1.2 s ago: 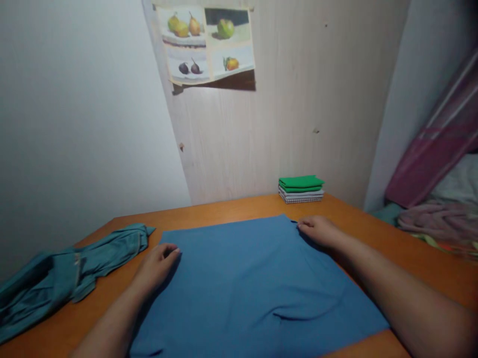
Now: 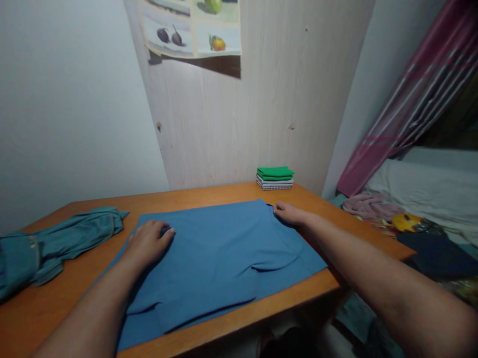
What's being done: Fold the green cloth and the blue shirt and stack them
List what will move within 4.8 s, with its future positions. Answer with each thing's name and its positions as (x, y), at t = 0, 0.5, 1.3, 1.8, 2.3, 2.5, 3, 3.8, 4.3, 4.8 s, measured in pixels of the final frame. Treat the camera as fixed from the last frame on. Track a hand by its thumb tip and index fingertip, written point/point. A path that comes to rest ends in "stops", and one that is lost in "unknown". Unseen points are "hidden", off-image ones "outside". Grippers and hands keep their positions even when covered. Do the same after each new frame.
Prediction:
blue shirt: (217, 259) (212, 254) (217, 249) (216, 247) (213, 248) (214, 250) (212, 248) stops
left hand: (174, 231)/(170, 229) (181, 236)/(178, 231) (171, 241)/(170, 239) (134, 295)/(139, 284) (116, 304)/(121, 301) (117, 306)/(120, 308) (117, 306)/(121, 300) (162, 321)/(182, 295) (169, 283)/(172, 293) (177, 288)/(183, 277)
right hand: (274, 212)/(274, 214) (258, 225)/(259, 228) (256, 249)/(265, 254) (255, 247)/(264, 253) (254, 247)/(264, 252) (254, 246)/(263, 252) (256, 249)/(264, 254) (259, 289)/(238, 272) (249, 282)/(238, 255) (246, 257)/(247, 262)

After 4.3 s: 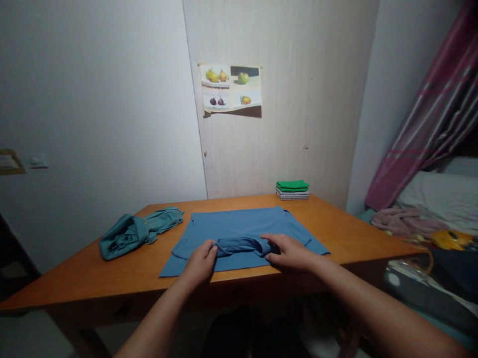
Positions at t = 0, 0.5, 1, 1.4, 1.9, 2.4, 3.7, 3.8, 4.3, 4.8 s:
blue shirt: (240, 235) (240, 234) (240, 236) (240, 236) (240, 237) (239, 232) (236, 242) (235, 243) (239, 244) (238, 245)
left hand: (218, 246)/(218, 254) (222, 249)/(224, 246) (218, 254)/(221, 252) (214, 251)/(220, 247) (237, 251)/(239, 240) (235, 243)/(237, 236) (210, 239)/(204, 231) (210, 239)/(204, 231) (210, 240)/(203, 231) (217, 233)/(209, 226)
right hand: (267, 255)/(259, 238) (265, 238)/(266, 243) (271, 249)/(265, 247) (272, 244)/(263, 239) (244, 250)/(244, 238) (237, 246)/(233, 240) (238, 238)/(239, 228) (247, 232)/(250, 223) (268, 229)/(275, 222) (264, 223)/(272, 217)

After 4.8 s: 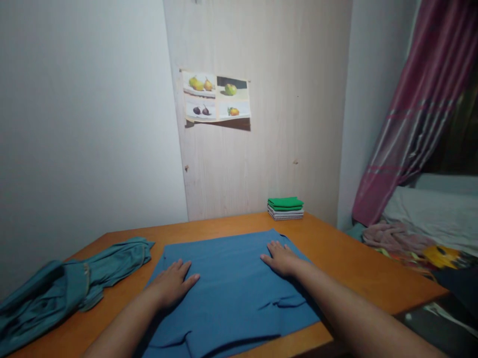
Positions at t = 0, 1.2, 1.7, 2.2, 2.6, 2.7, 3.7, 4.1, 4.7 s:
left hand: (200, 277)/(190, 263) (196, 261)/(179, 256) (196, 261)/(179, 256) (197, 261)/(184, 254) (216, 273)/(210, 258) (216, 272)/(210, 258) (219, 279)/(213, 259) (209, 267)/(206, 258) (180, 252)/(185, 242)
right hand: (261, 257)/(268, 246) (262, 257)/(269, 246) (266, 253)/(276, 244) (263, 250)/(271, 241) (245, 264)/(252, 250) (244, 263)/(251, 251) (270, 265)/(272, 252) (272, 261)/(273, 253) (268, 236)/(262, 228)

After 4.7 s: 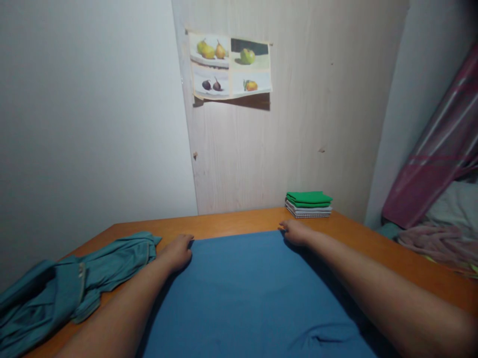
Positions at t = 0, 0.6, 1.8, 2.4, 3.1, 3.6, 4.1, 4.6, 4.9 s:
blue shirt: (250, 296) (249, 297) (259, 342) (258, 334) (249, 324) (253, 328) (251, 326) (258, 323) (256, 322)
left hand: (187, 249)/(193, 238) (183, 249)/(185, 249) (121, 354)/outside outside outside outside outside (186, 334)/(183, 310) (197, 344)/(188, 305)
right hand: (288, 235)/(279, 225) (293, 236)/(289, 234) (375, 288)/(369, 283) (384, 331)/(376, 322) (387, 329)/(371, 312) (388, 317)/(394, 335) (383, 320)/(382, 321) (364, 301)/(351, 269) (370, 296)/(354, 260)

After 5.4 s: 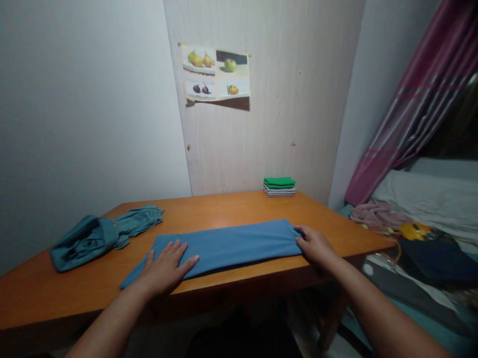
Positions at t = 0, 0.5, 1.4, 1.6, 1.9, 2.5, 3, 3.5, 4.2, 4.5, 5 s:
blue shirt: (226, 247) (230, 247) (226, 249) (227, 249) (228, 250) (231, 252) (223, 250) (224, 250) (216, 247) stops
left hand: (194, 260)/(188, 247) (218, 242)/(215, 234) (229, 251)/(220, 236) (226, 248)/(220, 237) (223, 247)/(218, 238) (192, 244)/(187, 237) (187, 244)/(180, 236) (185, 244)/(179, 235) (258, 237)/(256, 232) stops
right hand: (299, 238)/(294, 227) (251, 229)/(251, 222) (234, 240)/(239, 230) (226, 250)/(231, 235) (224, 258)/(232, 237) (226, 259)/(233, 238) (243, 247)/(245, 234) (271, 226)/(270, 222) (287, 225)/(297, 234) (286, 231)/(289, 232) (286, 219)/(286, 221)

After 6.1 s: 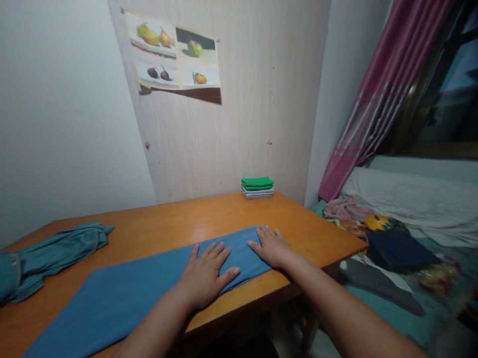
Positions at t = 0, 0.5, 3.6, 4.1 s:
blue shirt: (168, 281) (167, 288) (197, 278) (192, 279)
left hand: (238, 272)/(232, 250) (239, 271)/(233, 251) (105, 278)/(91, 290) (81, 302)/(65, 319)
right hand: (248, 242)/(257, 229) (237, 249)/(244, 234) unknown

